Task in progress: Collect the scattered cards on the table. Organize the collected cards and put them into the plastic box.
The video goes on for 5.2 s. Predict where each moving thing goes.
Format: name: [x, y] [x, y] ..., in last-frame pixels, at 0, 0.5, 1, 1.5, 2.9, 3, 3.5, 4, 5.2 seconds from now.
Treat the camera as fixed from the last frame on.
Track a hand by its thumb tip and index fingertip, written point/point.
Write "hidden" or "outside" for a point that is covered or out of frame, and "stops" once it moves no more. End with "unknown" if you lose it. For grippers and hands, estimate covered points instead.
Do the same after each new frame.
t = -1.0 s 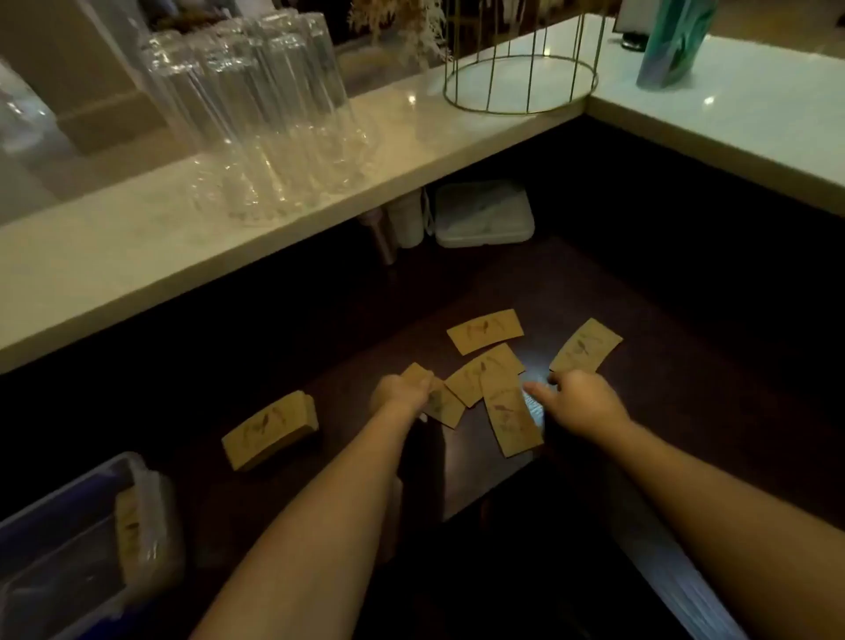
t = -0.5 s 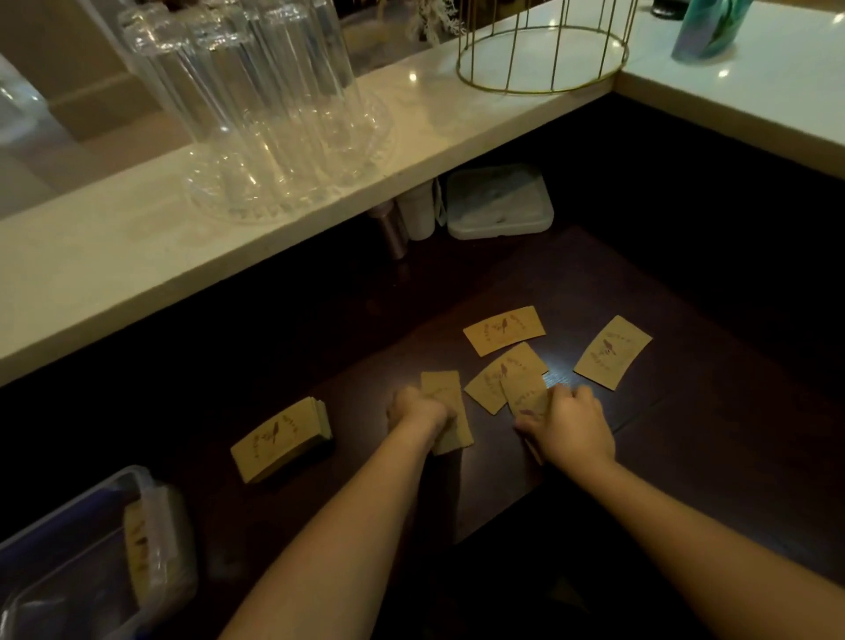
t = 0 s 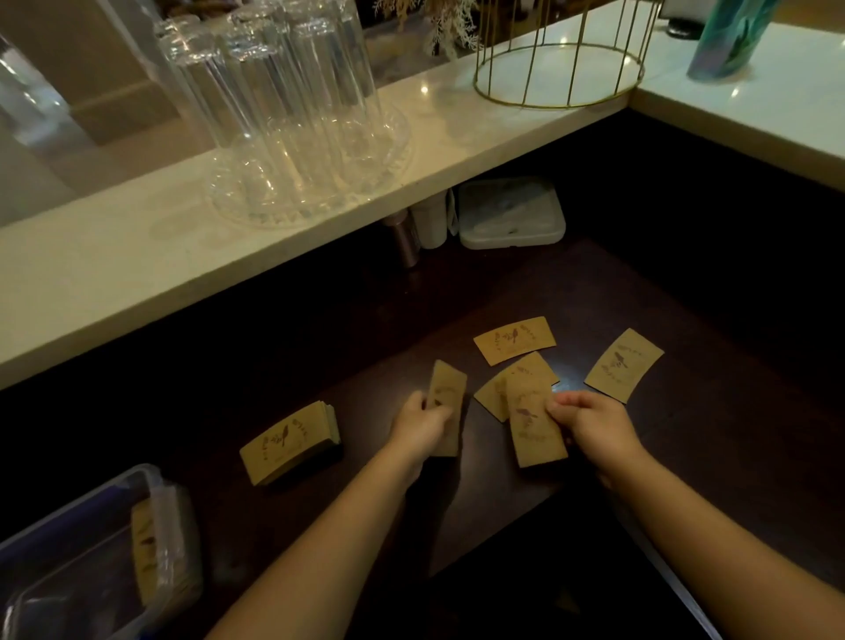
brown printed card: [533, 417] [463, 439] [439, 441] [451, 438] hidden hidden hidden hidden hidden
brown printed card: [623, 364] [623, 364] [619, 365] [490, 411] hidden hidden hidden hidden hidden
brown printed card: [512, 383] [512, 383] [512, 383] hidden [427, 445] [414, 449] [376, 463] hidden hidden
brown printed card: [514, 339] [514, 339] [514, 339] [514, 339] [514, 339] [510, 339] [470, 337] [365, 486] hidden
left hand: [449, 409]/[447, 404] [466, 430]/[467, 413] [438, 412]/[454, 423] [430, 386]/[480, 408] [428, 440]/[431, 421] [414, 444]/[415, 425] [343, 432]/[385, 438] [372, 493]/[369, 447] [270, 442]/[249, 442]
right hand: [546, 404]/[542, 405] [475, 416]/[482, 422] [603, 376]/[641, 332] [507, 387]/[508, 363] [458, 369]/[472, 357] [496, 337]/[528, 341] [495, 327]/[492, 320] [366, 454]/[364, 425] [282, 439]/[310, 403]

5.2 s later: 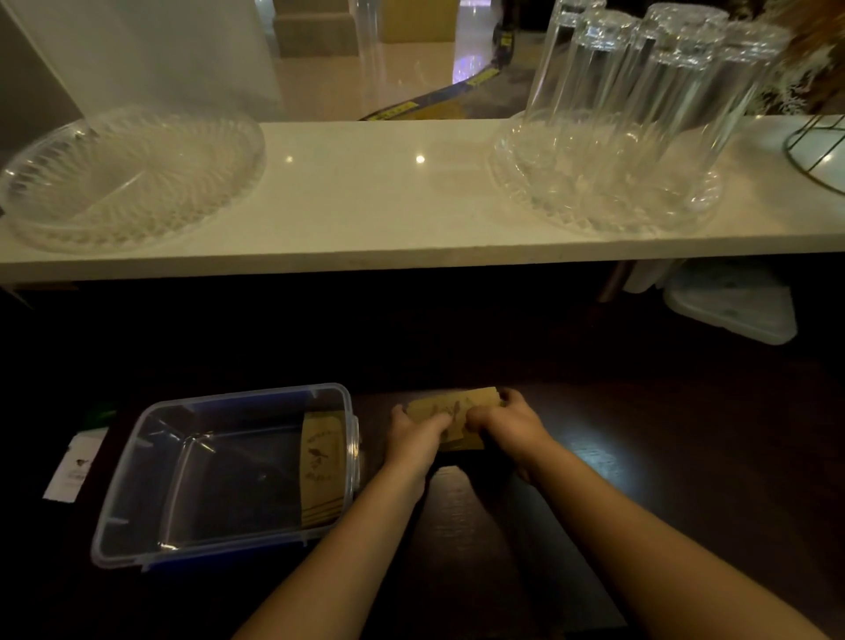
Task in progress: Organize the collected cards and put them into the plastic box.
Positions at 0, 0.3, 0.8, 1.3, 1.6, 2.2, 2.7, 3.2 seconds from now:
stack of brown cards: [453, 417] [462, 430] [472, 458] [469, 456] [470, 463] [385, 435] [231, 438] [251, 464]
left hand: [446, 418]/[412, 403] [454, 448]/[420, 396] [462, 493]/[455, 433] [460, 491]/[448, 428] [468, 503]/[436, 431] [366, 474]/[366, 449] [228, 438]/[238, 435] [251, 463]/[252, 455]
right hand: [466, 422]/[484, 395] [477, 457]/[493, 387] [484, 498]/[495, 428] [477, 501]/[489, 428] [490, 501]/[495, 414] [390, 431]/[393, 354] [297, 387]/[326, 351] [349, 453]/[342, 449]

